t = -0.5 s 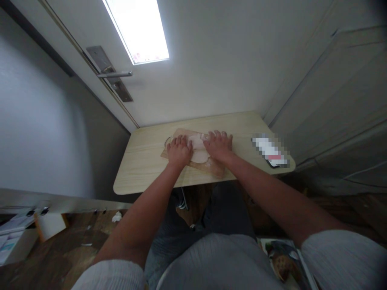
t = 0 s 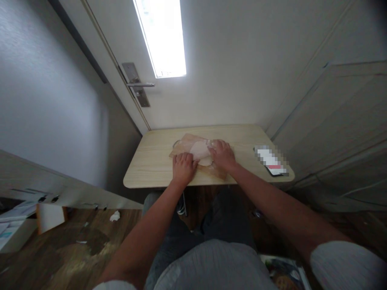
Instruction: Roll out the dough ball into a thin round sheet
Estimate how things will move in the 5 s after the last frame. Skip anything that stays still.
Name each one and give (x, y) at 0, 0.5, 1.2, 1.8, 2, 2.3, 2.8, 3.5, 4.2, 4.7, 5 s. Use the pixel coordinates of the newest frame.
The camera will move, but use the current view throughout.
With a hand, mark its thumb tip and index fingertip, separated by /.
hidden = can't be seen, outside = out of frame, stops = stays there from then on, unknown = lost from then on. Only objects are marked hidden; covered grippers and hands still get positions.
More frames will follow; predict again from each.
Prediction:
wooden rolling pin: (203, 155) (197, 156) (192, 150) (191, 148) (191, 147) (190, 147) (192, 149) (199, 156) (201, 155) (197, 146) (196, 145)
left hand: (197, 162)/(193, 159) (192, 158)/(187, 151) (185, 146)/(183, 142) (182, 142)/(182, 140) (181, 142)/(181, 139) (180, 142)/(181, 139) (185, 145)/(184, 142) (193, 155)/(190, 148) (197, 153)/(190, 147) (192, 141)/(189, 141) (190, 136)/(188, 136)
right hand: (210, 148)/(213, 143) (202, 145)/(202, 139) (195, 137)/(197, 132) (191, 130)/(197, 128) (189, 129)/(196, 127) (188, 128)/(195, 126) (192, 133)/(198, 130) (203, 142)/(205, 140) (205, 145)/(209, 140) (200, 138)/(204, 135) (197, 134)/(202, 132)

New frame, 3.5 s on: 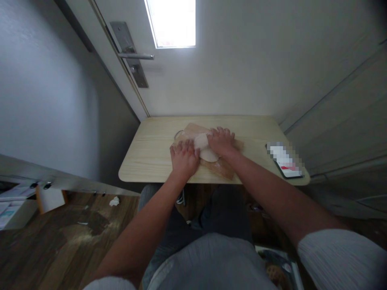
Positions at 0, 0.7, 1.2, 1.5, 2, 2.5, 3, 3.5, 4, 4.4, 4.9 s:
wooden rolling pin: (204, 151) (207, 149) (203, 138) (201, 137) (201, 134) (202, 136) (207, 148) (218, 148) (222, 142) (211, 144) (211, 142)
left hand: (199, 150)/(194, 141) (203, 148)/(195, 140) (197, 132)/(193, 132) (195, 126)/(192, 126) (193, 120)/(191, 122) (195, 125)/(193, 124) (201, 147)/(198, 142) (200, 135)/(199, 131) (197, 129)/(197, 126) (188, 138)/(184, 135) (192, 134)/(194, 132)
right hand: (209, 134)/(211, 131) (212, 138)/(217, 132) (207, 129)/(210, 126) (203, 124)/(209, 122) (201, 118)/(208, 117) (204, 123)/(210, 120) (213, 146)/(216, 138) (227, 158)/(230, 154) (236, 155)/(238, 152) (226, 153)/(228, 148) (225, 151)/(226, 145)

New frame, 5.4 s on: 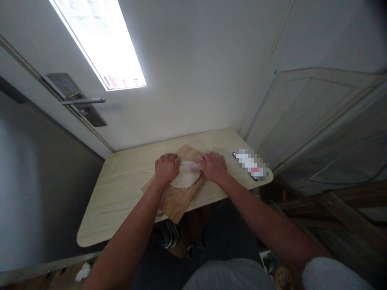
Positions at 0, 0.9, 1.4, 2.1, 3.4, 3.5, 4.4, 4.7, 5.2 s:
right hand: (200, 161)/(201, 160) (198, 157)/(198, 150) (197, 154)/(197, 148) (198, 160)/(199, 153) (193, 150)/(194, 145) (193, 150)/(195, 145) (196, 156)/(197, 152) (197, 159)/(198, 154) (200, 167)/(201, 158)

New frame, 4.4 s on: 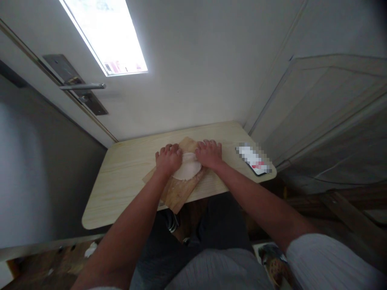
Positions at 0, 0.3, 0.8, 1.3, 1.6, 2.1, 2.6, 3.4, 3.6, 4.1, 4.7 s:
wooden rolling pin: (189, 157) (190, 159) (193, 166) (189, 158) (187, 156) (186, 152) (186, 153) (193, 165) (195, 167) (196, 162) (194, 161)
left hand: (180, 151)/(178, 146) (180, 157)/(178, 151) (183, 167)/(175, 157) (179, 155)/(176, 148) (177, 149)/(175, 143) (175, 144)/(174, 140) (176, 146)/(174, 141) (184, 166)/(178, 157) (186, 168)/(183, 163) (187, 158)/(185, 161) (187, 156)/(185, 150)
right hand: (198, 149)/(199, 145) (199, 152)/(200, 147) (201, 160)/(202, 151) (196, 150)/(198, 141) (194, 145)/(194, 138) (190, 140)/(192, 135) (192, 142)/(193, 137) (201, 161)/(203, 154) (202, 155)/(203, 156) (200, 156)/(197, 150) (199, 155)/(197, 146)

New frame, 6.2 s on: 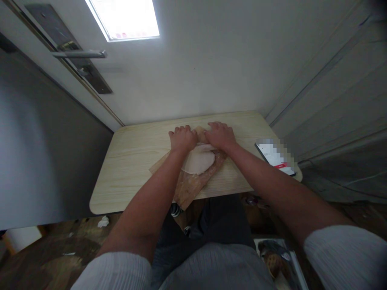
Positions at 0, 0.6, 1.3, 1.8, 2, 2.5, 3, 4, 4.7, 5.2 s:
left hand: (194, 131)/(190, 133) (194, 135)/(190, 133) (197, 147)/(192, 141) (198, 145)/(193, 138) (198, 140)/(193, 134) (196, 135)/(192, 132) (193, 127)/(190, 130) (192, 123)/(189, 125) (194, 130)/(190, 133) (194, 142)/(190, 142)
right hand: (206, 132)/(210, 124) (208, 135)/(211, 128) (212, 146)/(214, 138) (211, 144)/(213, 137) (209, 141)/(212, 134) (207, 136)/(211, 129) (206, 132)/(212, 125) (205, 129)/(212, 123) (207, 134)/(213, 129) (212, 142)/(215, 138)

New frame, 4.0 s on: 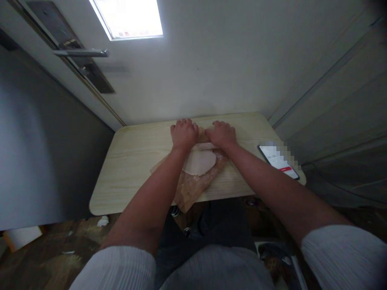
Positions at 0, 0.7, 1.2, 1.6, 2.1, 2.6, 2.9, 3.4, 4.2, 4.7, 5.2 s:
wooden rolling pin: (204, 146) (205, 149) (206, 152) (206, 156) (205, 154) (204, 150) (204, 149) (203, 146) (202, 144) (203, 146) (205, 150)
left hand: (194, 124)/(191, 126) (196, 132)/(192, 134) (196, 144)/(192, 143) (197, 153)/(192, 150) (199, 152)/(195, 149) (200, 144)/(195, 141) (199, 139)/(194, 138) (197, 132)/(192, 131) (195, 129)/(191, 129) (195, 134)/(191, 133) (198, 146)/(191, 144)
right hand: (207, 131)/(215, 125) (209, 135)/(215, 130) (214, 143)/(217, 140) (214, 150)/(218, 145) (214, 148)/(218, 143) (212, 140)/(216, 134) (210, 135)/(215, 130) (208, 131)/(215, 126) (207, 128)/(215, 124) (207, 132)/(215, 127) (213, 143)/(216, 138)

